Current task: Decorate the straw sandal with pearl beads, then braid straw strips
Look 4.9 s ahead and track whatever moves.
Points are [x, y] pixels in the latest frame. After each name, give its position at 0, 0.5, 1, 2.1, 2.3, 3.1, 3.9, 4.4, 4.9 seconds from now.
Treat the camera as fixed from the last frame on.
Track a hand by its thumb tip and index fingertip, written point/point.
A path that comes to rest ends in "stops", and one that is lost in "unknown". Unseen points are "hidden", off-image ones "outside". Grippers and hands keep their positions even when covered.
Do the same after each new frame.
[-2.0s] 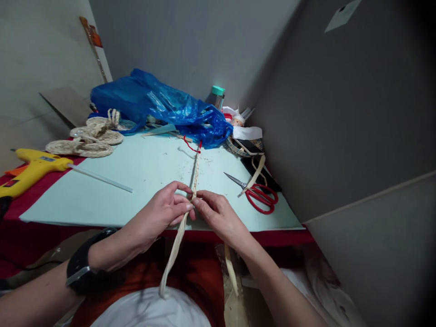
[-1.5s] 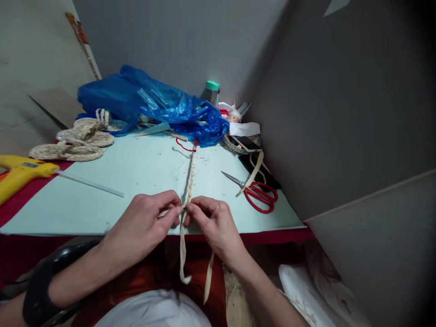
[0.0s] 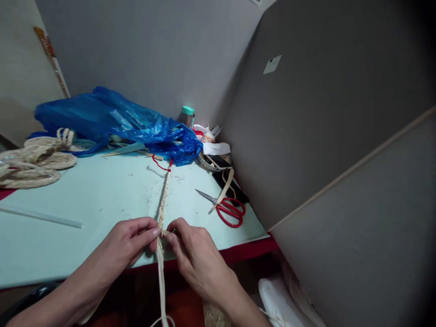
braided straw strip: [161, 221] [163, 220] [162, 219] [161, 224] [161, 227] [158, 229] [158, 236] [158, 232] [156, 231]
wide dried husk leaf: [224, 190] [224, 191] [234, 174] [167, 238] [169, 238] [169, 241] [174, 240] stops
narrow dried husk piece: hidden hidden hidden hidden hidden hidden hidden [218, 173] [242, 202]
left hand: [168, 229]/[159, 246] [168, 228]/[167, 236] [167, 228]/[169, 229] [167, 232]/[164, 237] [165, 233]/[168, 235] [165, 227]/[163, 236] [165, 232]/[165, 236] [165, 230]/[160, 238] [165, 232]/[160, 241]
right hand: [167, 236]/[165, 242] [235, 186]/[225, 181] [240, 168]/[231, 170] [166, 229]/[169, 213] [169, 226]/[168, 216] [167, 225]/[173, 212] [177, 218]/[173, 225] [225, 182]/[220, 181] [196, 194]/[194, 193]

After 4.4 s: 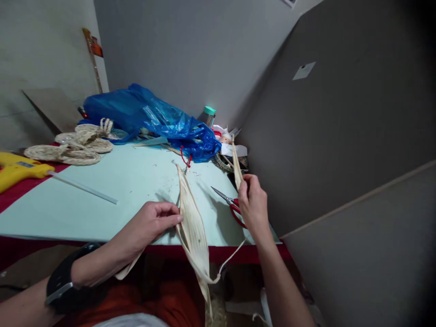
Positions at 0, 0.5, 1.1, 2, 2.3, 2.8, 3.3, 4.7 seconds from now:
braided straw strip: [179, 218] [178, 217] [178, 215] [176, 219] [175, 218] [179, 206] stops
wide dried husk leaf: [193, 225] [193, 226] [185, 236] [186, 245] [186, 244] [225, 199] [300, 158] [252, 191]
narrow dried husk piece: [238, 173] [260, 208] stops
left hand: [186, 217]/[180, 224] [187, 219]/[181, 226] [187, 217]/[182, 224] [184, 221]/[184, 223] [185, 221]/[186, 224] [184, 223]/[182, 225] [184, 220]/[181, 224] [185, 214]/[182, 192]
right hand: [242, 182]/[237, 181] [214, 190]/[211, 189] [182, 219]/[185, 224] [183, 221]/[189, 227] [183, 218]/[185, 224] [222, 210]/[219, 220] [290, 148]/[291, 148] [180, 248]/[179, 257]

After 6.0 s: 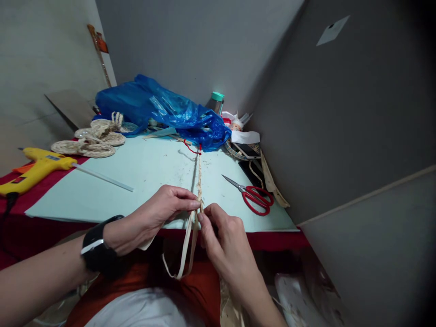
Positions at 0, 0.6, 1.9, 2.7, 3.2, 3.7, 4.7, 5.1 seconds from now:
braided straw strip: [200, 193] [196, 191] [190, 195] [192, 194] [193, 193] [187, 195] [190, 195] [194, 195]
left hand: [202, 206]/[201, 209] [197, 207]/[196, 209] [185, 240]/[199, 242] [196, 205]/[196, 207] [195, 208]/[193, 219] [192, 206]/[194, 208] [174, 255]/[191, 246] [195, 204]/[198, 204]
right hand: [201, 214]/[203, 229] [188, 225]/[185, 226] [188, 205]/[176, 214] [195, 212]/[188, 207] [200, 229]/[189, 221] [197, 205]/[188, 206] [185, 209]/[177, 217] [193, 205]/[183, 219]

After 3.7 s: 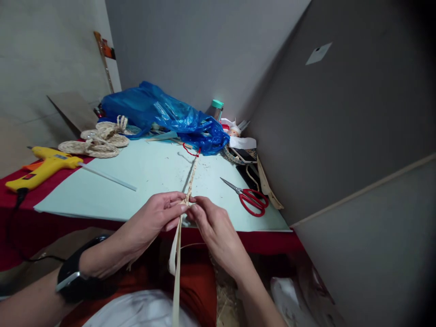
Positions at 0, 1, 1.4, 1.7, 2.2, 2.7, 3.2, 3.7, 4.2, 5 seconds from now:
braided straw strip: [189, 194] [191, 195] [196, 194] [193, 197] stops
wide dried husk leaf: [264, 182] [264, 182] [264, 182] [264, 182] [264, 182] [264, 182] [264, 182] [264, 182] [264, 182] [269, 164]
left hand: [193, 204]/[195, 207] [175, 251]/[190, 244] [196, 202]/[199, 204] [198, 207]/[194, 213] [198, 205]/[193, 210] [200, 208]/[195, 215] [201, 205]/[193, 215] [198, 207]/[192, 215] stops
right hand: [198, 203]/[189, 205] [187, 207]/[178, 215] [195, 203]/[185, 216] [191, 211]/[181, 218] [194, 217]/[189, 216] [207, 215]/[206, 232] [263, 174]/[263, 173] [251, 178]/[255, 176] [251, 177]/[255, 175] unknown

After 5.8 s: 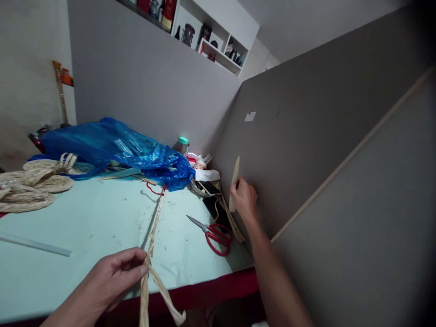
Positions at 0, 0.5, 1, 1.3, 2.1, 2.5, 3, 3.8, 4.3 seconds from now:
braided straw strip: [150, 251] [150, 252] [150, 232] [149, 238] [150, 236] [150, 238] [146, 255] [149, 237] [146, 254]
wide dried husk leaf: [234, 184] [210, 221] [157, 285] [148, 261] [144, 262] [155, 285] [256, 229] [227, 222] [227, 222]
left hand: [152, 261]/[148, 267] [151, 266]/[153, 246] [153, 264]/[157, 262] [157, 263]/[163, 260] [152, 268]/[161, 257] [154, 270]/[160, 269] [154, 269]/[148, 280] [152, 272]/[154, 275] [153, 267]/[155, 268]
right hand: [235, 185]/[235, 185] [207, 207]/[206, 210] [162, 272]/[153, 284] [156, 272]/[156, 275] [152, 271]/[154, 268] [152, 272]/[158, 266] [263, 251]/[268, 247] [135, 263]/[129, 261] [164, 245]/[162, 254]

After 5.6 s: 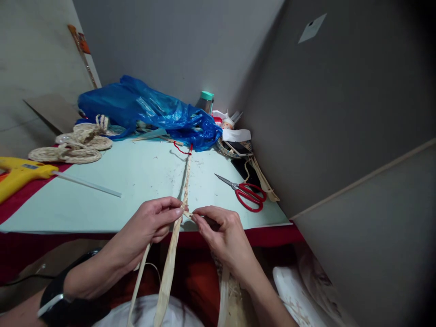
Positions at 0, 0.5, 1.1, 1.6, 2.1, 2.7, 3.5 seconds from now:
braided straw strip: [185, 203] [185, 200] [186, 200] [186, 200] [189, 201] [191, 201] [176, 203]
left hand: [189, 209]/[186, 211] [188, 209]/[185, 213] [187, 209]/[185, 212] [191, 208]/[188, 213] [195, 212]/[191, 215] [192, 213]/[193, 220] [184, 216]/[181, 212]
right hand: [194, 217]/[188, 219] [191, 226]/[187, 219] [196, 217]/[194, 231] [196, 213]/[198, 227] [202, 222]/[200, 231] [198, 233]/[191, 237] [183, 219]/[174, 211]

